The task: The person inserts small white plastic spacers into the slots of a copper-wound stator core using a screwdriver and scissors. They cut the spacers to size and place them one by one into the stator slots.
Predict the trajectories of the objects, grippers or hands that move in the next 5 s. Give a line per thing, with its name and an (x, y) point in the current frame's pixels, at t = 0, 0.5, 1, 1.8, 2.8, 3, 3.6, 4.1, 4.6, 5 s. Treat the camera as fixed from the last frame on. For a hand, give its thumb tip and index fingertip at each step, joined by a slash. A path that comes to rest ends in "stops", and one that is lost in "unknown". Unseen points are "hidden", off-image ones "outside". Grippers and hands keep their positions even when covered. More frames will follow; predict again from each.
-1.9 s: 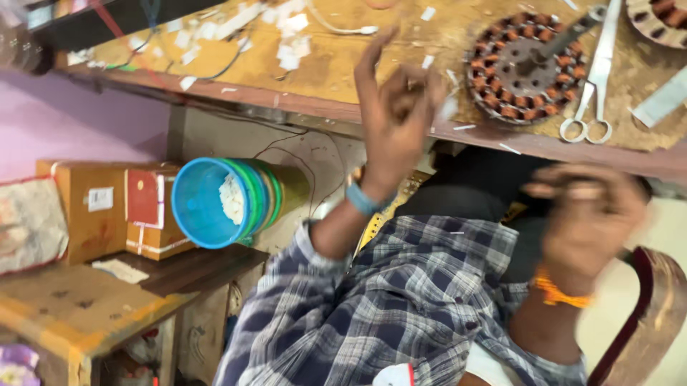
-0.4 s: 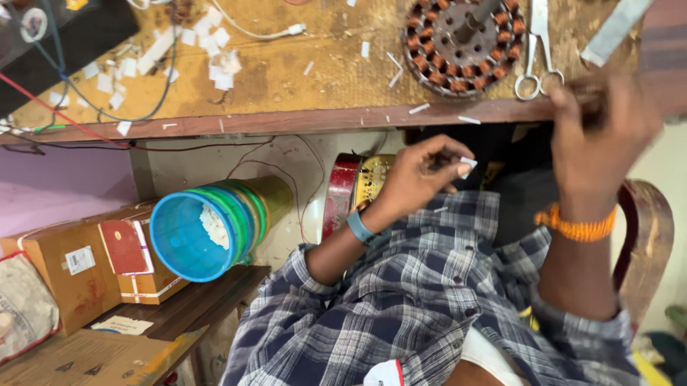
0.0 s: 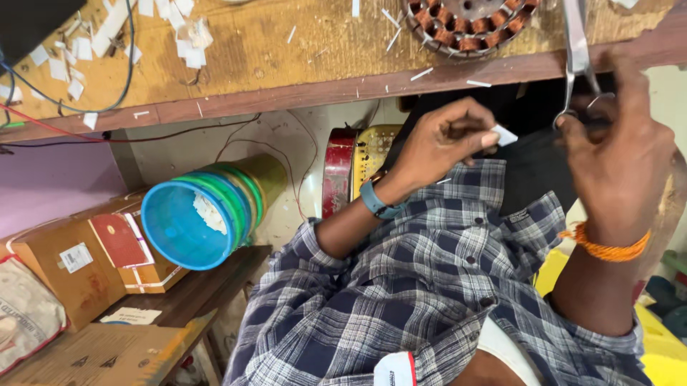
steel scissors: (579, 54) (516, 166) (514, 169) (511, 158) outside outside (683, 107) (612, 100) (486, 132) (475, 132)
small white plastic spacer: (503, 136) (509, 129) (511, 132) (503, 121) (555, 126) (557, 126) (574, 115) (529, 93) (486, 81) (465, 87)
left hand: (491, 139)/(490, 131) (504, 122)/(507, 111) (508, 122)/(509, 115) (503, 108)/(504, 102) (547, 141)/(544, 120) (549, 136)/(546, 115) (562, 135)/(573, 107) (526, 86)/(535, 71) (483, 70)/(485, 57) (461, 70)/(463, 65)
right hand: (565, 121)/(607, 67) (497, 237)/(481, 193) (495, 243)/(475, 194) (493, 230)/(487, 209) (564, 121)/(593, 124) (567, 135)/(601, 124) (576, 126)/(600, 121) (530, 154)/(530, 121) (462, 214)/(447, 166) (459, 209)/(451, 183)

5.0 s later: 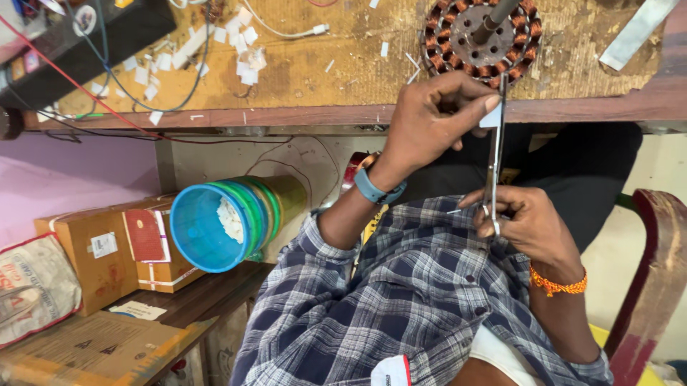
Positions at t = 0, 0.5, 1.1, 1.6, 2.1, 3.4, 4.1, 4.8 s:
steel scissors: (495, 161) (487, 163) (478, 166) (473, 174) (529, 154) (541, 20) stops
small white plastic spacer: (491, 117) (470, 97) (463, 111) (462, 118) (437, 90) (476, 156) (471, 148) (471, 144)
left hand: (488, 101)/(490, 98) (460, 102)/(459, 89) (451, 114)/(455, 106) (457, 116)/(457, 115) (428, 94)/(436, 81) (466, 161)/(469, 150) (456, 162)/(453, 147) (457, 150)/(457, 131)
right hand: (473, 232)/(467, 208) (549, 193)/(558, 154) (473, 236)/(464, 194) (466, 236)/(460, 206) (499, 208)/(498, 185) (483, 157)/(485, 147) (483, 146)/(482, 131) (478, 141)/(484, 137)

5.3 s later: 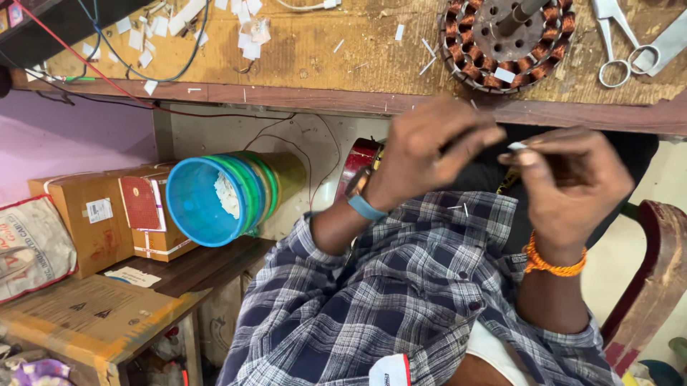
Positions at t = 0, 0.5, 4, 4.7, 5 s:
small white plastic spacer: (517, 146) (570, 98) (517, 221) (522, 194) (524, 186)
copper-wound stator with dark core and shaft: (507, 30) (518, 40) hidden (521, 75) (521, 75)
left hand: (495, 131)/(494, 119) (498, 74)/(506, 53) unknown
right hand: (530, 140)/(544, 140) (579, 98)/(590, 102) (522, 219)/(528, 213) (519, 193)/(530, 189) (528, 185)/(535, 184)

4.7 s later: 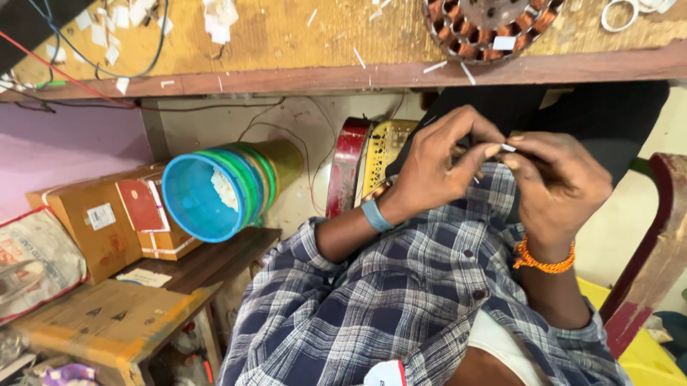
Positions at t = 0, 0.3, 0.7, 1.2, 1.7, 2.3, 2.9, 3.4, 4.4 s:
small white plastic spacer: (508, 148) (510, 137) (536, 29) hidden hidden hidden hidden hidden hidden
copper-wound stator with dark core and shaft: (491, 13) (491, 13) outside outside (474, 1) (474, 5) (481, 5) outside outside
left hand: (493, 146)/(492, 136) (498, 138)/(497, 127) (457, 18)/outside (438, 5)/outside outside (436, 2)/outside (439, 1)/outside outside (498, 96)/(504, 73)
right hand: (504, 147)/(517, 141) (515, 136)/(523, 134) (557, 34)/(556, 36) (552, 64)/(540, 49) (528, 40)/(514, 35) (524, 27)/(533, 13) (535, 34)/(542, 14) (498, 51)/(508, 50) (516, 87)/(525, 94)

